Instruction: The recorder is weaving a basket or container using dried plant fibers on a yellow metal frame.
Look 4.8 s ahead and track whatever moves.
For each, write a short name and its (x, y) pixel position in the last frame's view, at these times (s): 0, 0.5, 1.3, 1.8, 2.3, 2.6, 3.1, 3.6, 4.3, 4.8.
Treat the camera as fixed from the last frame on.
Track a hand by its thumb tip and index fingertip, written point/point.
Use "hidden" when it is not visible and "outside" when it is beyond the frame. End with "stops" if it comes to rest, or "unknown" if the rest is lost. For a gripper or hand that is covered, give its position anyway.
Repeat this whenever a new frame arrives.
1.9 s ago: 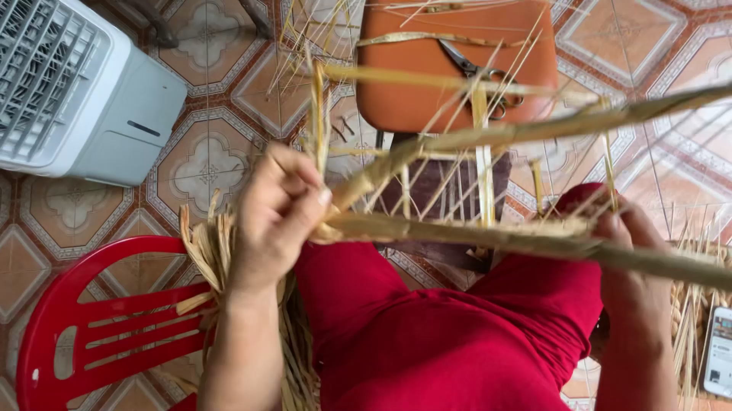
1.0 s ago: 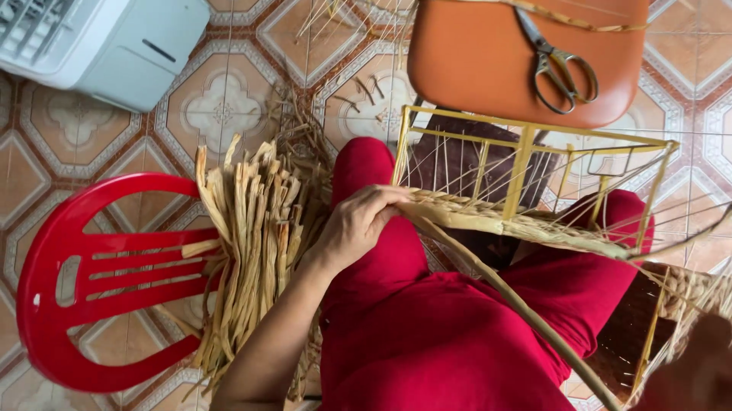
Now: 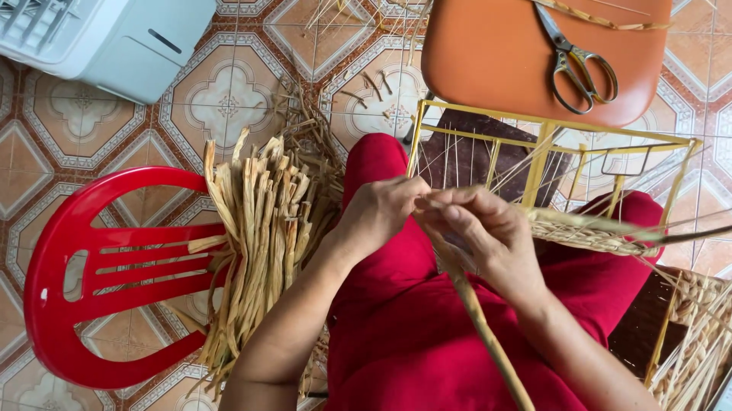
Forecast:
dried plant fiber strand: (583, 225) (590, 233) (516, 251) (606, 323) (607, 330) (471, 237) (479, 243) (490, 249) (669, 293) (536, 306)
dried plant fiber strand: (475, 308) (480, 311) (480, 310) (535, 212) (469, 86) (624, 195) (619, 133) (642, 293) (539, 258) (481, 239)
left hand: (421, 196)/(419, 196) (419, 196)/(429, 195) (411, 190)/(419, 196) (434, 209)/(436, 203) (430, 190)/(435, 188) (447, 203)/(442, 203) (444, 198)/(443, 197) (453, 223)/(441, 196) (460, 216)/(457, 207) (452, 199)/(452, 196)
right hand: (455, 211)/(443, 203) (454, 228)/(450, 198) (585, 293)/(547, 254) (483, 227)/(485, 199) (461, 229)/(435, 199) (489, 200)/(489, 184) (462, 199)/(471, 189) (527, 238)/(496, 216) (515, 245)/(516, 227) (517, 195)/(504, 199)

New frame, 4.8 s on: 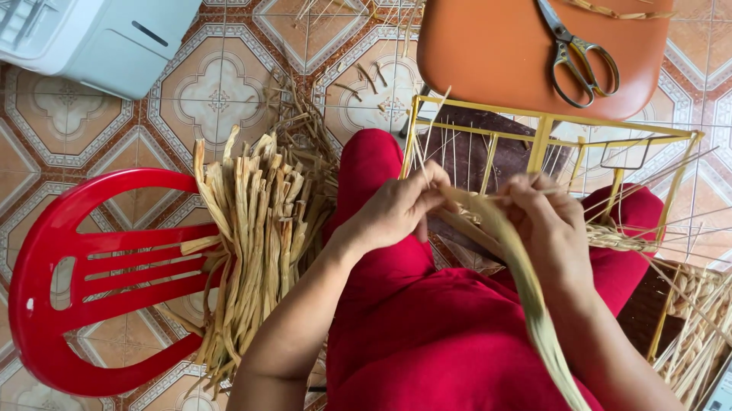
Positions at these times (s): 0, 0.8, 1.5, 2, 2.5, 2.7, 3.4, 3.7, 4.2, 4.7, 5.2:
dried plant fiber strand: (532, 303) (616, 239) (548, 240) (603, 275) (496, 226) (648, 323) (536, 282) (574, 331) (534, 275) (538, 220) (579, 204)
dried plant fiber strand: (475, 234) (473, 224) (468, 245) (600, 259) (608, 182) (567, 277) (650, 198) (649, 182) (676, 292) (539, 235) (520, 247)
left hand: (445, 194)/(444, 191) (461, 192)/(463, 191) (465, 196)/(454, 178) (466, 206)/(475, 201) (470, 199)/(467, 198) (456, 208)/(468, 200) (496, 211)/(500, 197) (477, 198)/(480, 195) (458, 203)/(453, 198) (499, 218)/(496, 211) (485, 201)/(484, 203)
right hand: (511, 189)/(497, 193) (496, 212)/(497, 198) (501, 269)/(508, 256) (502, 213)/(509, 215) (535, 243)/(534, 226) (495, 215)/(502, 194) (513, 215)/(522, 193) (511, 200)/(496, 186) (538, 251)/(527, 229) (576, 239)/(577, 216) (577, 186)/(566, 191)

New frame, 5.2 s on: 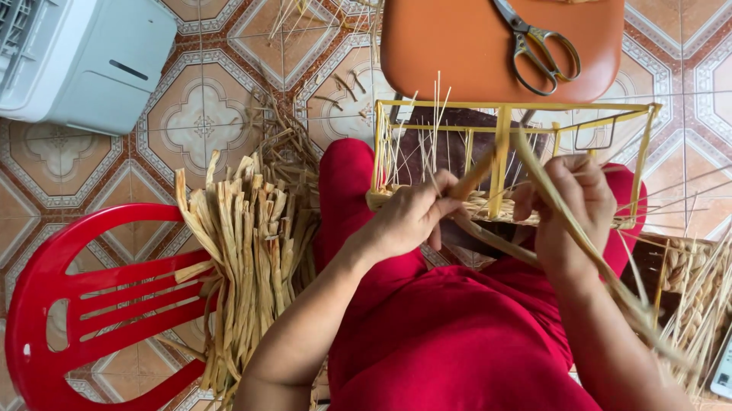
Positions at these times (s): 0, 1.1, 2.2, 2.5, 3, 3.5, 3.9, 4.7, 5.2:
dried plant fiber strand: (549, 194) (516, 215) (496, 287) (508, 276) (544, 263) (553, 259) (544, 272) (563, 152) (551, 181)
dried plant fiber strand: (498, 242) (664, 294) (580, 176) (466, 130) (512, 142) (551, 206) (580, 220) (516, 234) (529, 244)
left hand: (459, 200)/(459, 202) (469, 215)/(458, 196) (483, 202)/(477, 201) (486, 196)/(476, 199) (486, 189)/(486, 179) (472, 208)/(486, 187) (478, 233)/(502, 200) (501, 208)/(500, 202) (509, 189)/(506, 191)
right hand: (544, 177)/(536, 183) (522, 242)/(506, 212) (513, 224)/(506, 203) (492, 166)/(500, 147) (509, 173)/(502, 157) (574, 193)/(559, 175) (592, 277)/(579, 258) (543, 221)/(538, 205) (537, 207)/(536, 189)

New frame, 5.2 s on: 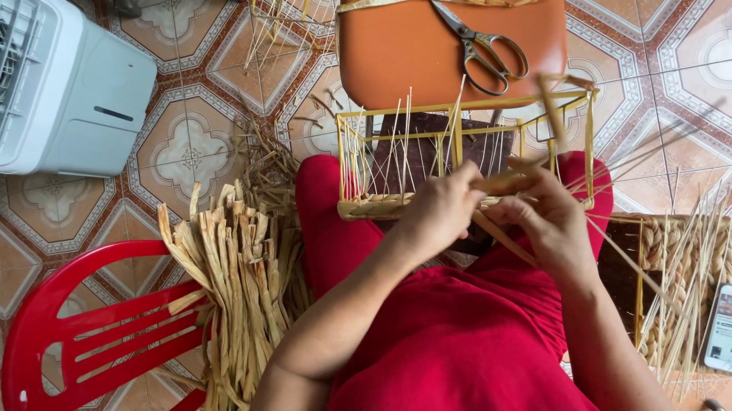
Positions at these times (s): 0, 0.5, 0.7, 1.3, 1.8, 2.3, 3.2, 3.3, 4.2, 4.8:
dried plant fiber strand: (515, 177) (606, 207) (596, 230) (518, 217) (632, 241) (634, 233) (601, 242) (603, 165) (634, 207) (631, 212)
dried plant fiber strand: (503, 240) (528, 252) (522, 250) (531, 193) (497, 155) (555, 199) (548, 233) (546, 240) (529, 230) (533, 219)
left hand: (478, 189)/(475, 191) (493, 211)/(501, 199) (480, 198)/(488, 197) (500, 209)/(495, 201) (482, 193)/(481, 194) (506, 198)/(506, 199) (515, 224)/(519, 200) (518, 201)/(506, 200) (512, 198)/(512, 170) (527, 204)/(530, 187)
right hand: (504, 203)/(501, 186) (645, 197)/(607, 207) (612, 212)/(584, 231) (573, 238)/(552, 212) (526, 215)/(517, 201) (529, 207)/(538, 196) unknown

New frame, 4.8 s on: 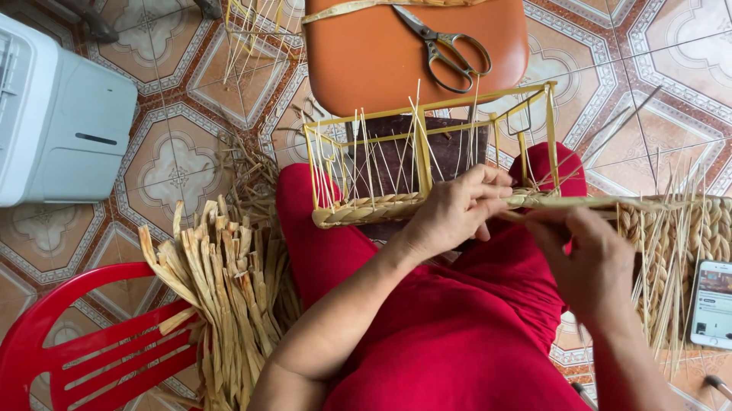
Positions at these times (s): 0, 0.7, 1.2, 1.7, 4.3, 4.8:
dried plant fiber strand: (606, 203) (538, 225) (540, 192) (524, 216) (593, 234) (598, 231)
dried plant fiber strand: (512, 216) (518, 175) hidden hidden hidden hidden
long brownish dried fiber strand: hidden hidden hidden hidden (695, 246) (681, 195)
left hand: (505, 201)/(507, 184) (503, 193)/(505, 189) (511, 194)/(512, 196) (527, 194)/(528, 194) (527, 219)/(527, 199) (524, 204)/(519, 201)
right hand: (531, 227)/(536, 219) (554, 197)/(549, 184) (538, 201)/(539, 170) (537, 207)/(548, 199) unknown

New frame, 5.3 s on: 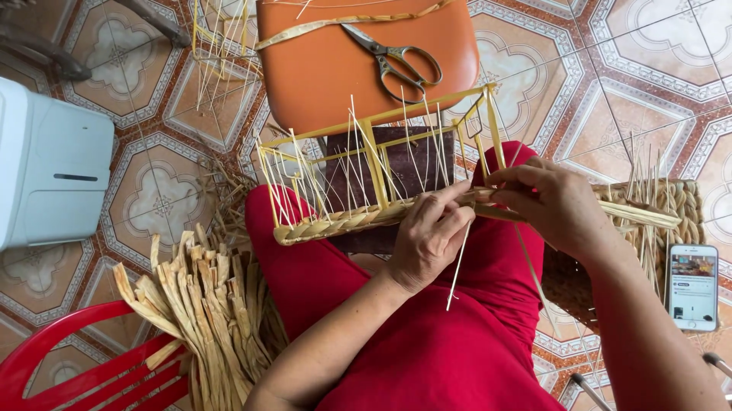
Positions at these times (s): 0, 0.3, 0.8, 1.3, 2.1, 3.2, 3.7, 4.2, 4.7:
dried plant fiber strand: (503, 215) (492, 207) (494, 214) (556, 146) (537, 176) (540, 186) (521, 205) stops
long brownish dried fiber strand: (612, 209) (607, 203) (595, 191) (524, 203) (582, 249) (558, 210) (538, 91) (471, 82) (481, 94)
left hand: (471, 216)/(469, 212) (472, 217)/(470, 214) (471, 189)/(464, 181) (495, 190)/(488, 187) (495, 187)/(500, 186) (520, 199)/(515, 190) (509, 199)/(498, 198) (499, 176)/(490, 188) (496, 199)/(494, 179)
right hand: (500, 198)/(496, 181) (482, 205)/(480, 188) (504, 228)/(510, 208) (532, 184)/(524, 178) (541, 189)/(543, 178) (560, 193)/(555, 174) (512, 169)/(515, 155) (508, 163)/(493, 152) (527, 152)/(512, 156)

